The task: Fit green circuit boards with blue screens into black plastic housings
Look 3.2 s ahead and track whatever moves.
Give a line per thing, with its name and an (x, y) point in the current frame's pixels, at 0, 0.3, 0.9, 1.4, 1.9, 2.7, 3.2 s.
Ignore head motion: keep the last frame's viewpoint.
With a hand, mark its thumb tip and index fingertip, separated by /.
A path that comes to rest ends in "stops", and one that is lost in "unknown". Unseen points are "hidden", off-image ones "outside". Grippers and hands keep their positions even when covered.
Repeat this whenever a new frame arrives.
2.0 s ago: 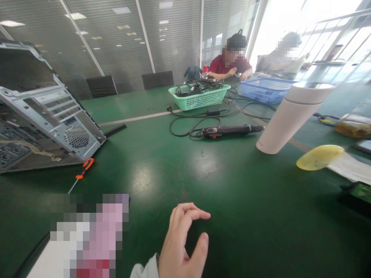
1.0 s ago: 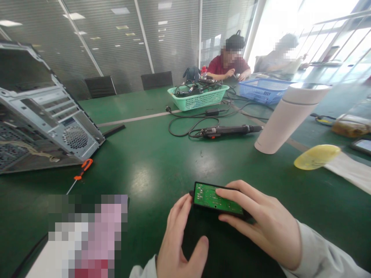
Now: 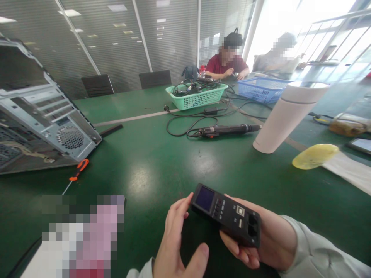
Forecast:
green circuit board with blue screen: (216, 206) (217, 199) (216, 218) (218, 220) (217, 223) (207, 223) (193, 210)
black plastic housing: (226, 215) (225, 207) (219, 220) (226, 219) (223, 215) (233, 201) (236, 190)
left hand: (197, 242)/(193, 197) (192, 238)/(183, 196) (193, 228)/(193, 214) (198, 234)/(198, 222) (200, 237)/(198, 215) (193, 221)/(209, 214) (191, 216)/(201, 204)
right hand: (220, 196)/(233, 247) (220, 187)/(213, 220) (224, 220)/(216, 210) (222, 242)/(216, 200) (219, 232)/(217, 208) (228, 207)/(221, 179) (238, 173)/(232, 178)

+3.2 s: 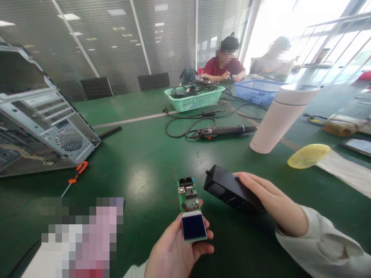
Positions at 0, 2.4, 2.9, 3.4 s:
green circuit board with blue screen: (191, 209) (192, 210) (194, 208) (208, 222)
left hand: (188, 216)/(198, 203) (178, 214)/(202, 210) (180, 209)/(197, 208) (210, 238)/(206, 211)

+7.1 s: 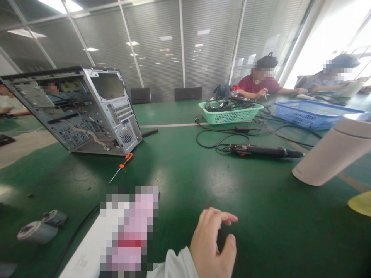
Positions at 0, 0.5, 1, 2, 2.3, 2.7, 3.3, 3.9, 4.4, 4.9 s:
green circuit board with blue screen: hidden hidden (297, 216) (256, 205) (252, 201) (249, 217) (256, 229) (264, 235) (262, 246) (247, 225)
black plastic housing: hidden hidden (299, 220) (264, 214) (259, 209) (251, 219) (256, 224) (256, 215) (254, 218) (273, 219)
left hand: (228, 239)/(238, 224) (228, 235)/(239, 222) (222, 231)/(222, 199) (224, 238)/(224, 201) (224, 237)/(224, 203) (229, 229)/(225, 202) (232, 240)/(236, 221) (247, 251)/(243, 225) (252, 249)/(243, 228) (245, 238)/(230, 216)

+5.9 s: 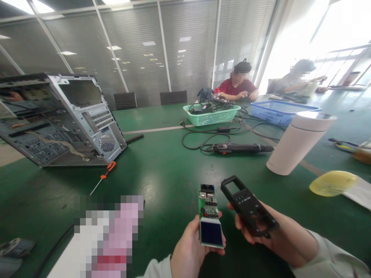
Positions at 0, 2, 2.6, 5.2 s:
green circuit board with blue screen: (210, 215) (206, 210) (216, 212) hidden
black plastic housing: (249, 206) hidden outside outside
left hand: (199, 213)/(221, 215) (202, 213)/(205, 210) (214, 235)/(198, 199) (199, 227)/(205, 208)
right hand: (249, 197)/(228, 207) (285, 230)/(277, 197) (231, 220)/(219, 209) unknown

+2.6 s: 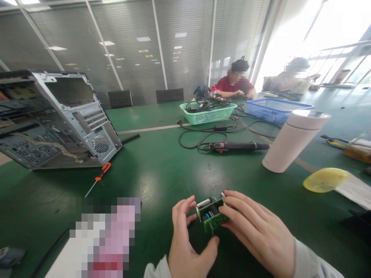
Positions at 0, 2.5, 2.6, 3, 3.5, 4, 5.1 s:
green circuit board with blue screen: (213, 212) hidden hidden hidden (300, 201) (217, 213) hidden
black plastic housing: (358, 226) (358, 226) (358, 226) (327, 215) (302, 206) (218, 215) (224, 202)
left hand: (211, 236)/(195, 200) (196, 228)/(202, 209) (197, 227)/(203, 209) (196, 229)/(203, 210) (194, 229)/(199, 206) (193, 226)/(193, 197) (195, 225)/(194, 199)

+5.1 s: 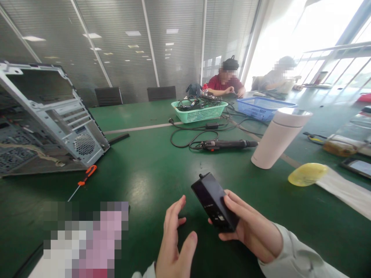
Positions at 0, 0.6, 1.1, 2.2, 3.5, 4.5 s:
green circuit board with blue screen: hidden (214, 219) (217, 226) (214, 238) (183, 211) (184, 212)
black plastic housing: (214, 202) (217, 218) (220, 225) (213, 218) (234, 206) (264, 206)
left hand: (185, 228)/(184, 201) (193, 228)/(192, 211) (196, 231)/(197, 219) (205, 241)/(206, 224) (177, 207)/(196, 210) (178, 210)/(195, 216)
right hand: (217, 194)/(211, 198) (226, 221)/(214, 212) (221, 229)/(215, 214) (220, 242)/(205, 221) (234, 191)/(228, 199) (261, 211)/(259, 191)

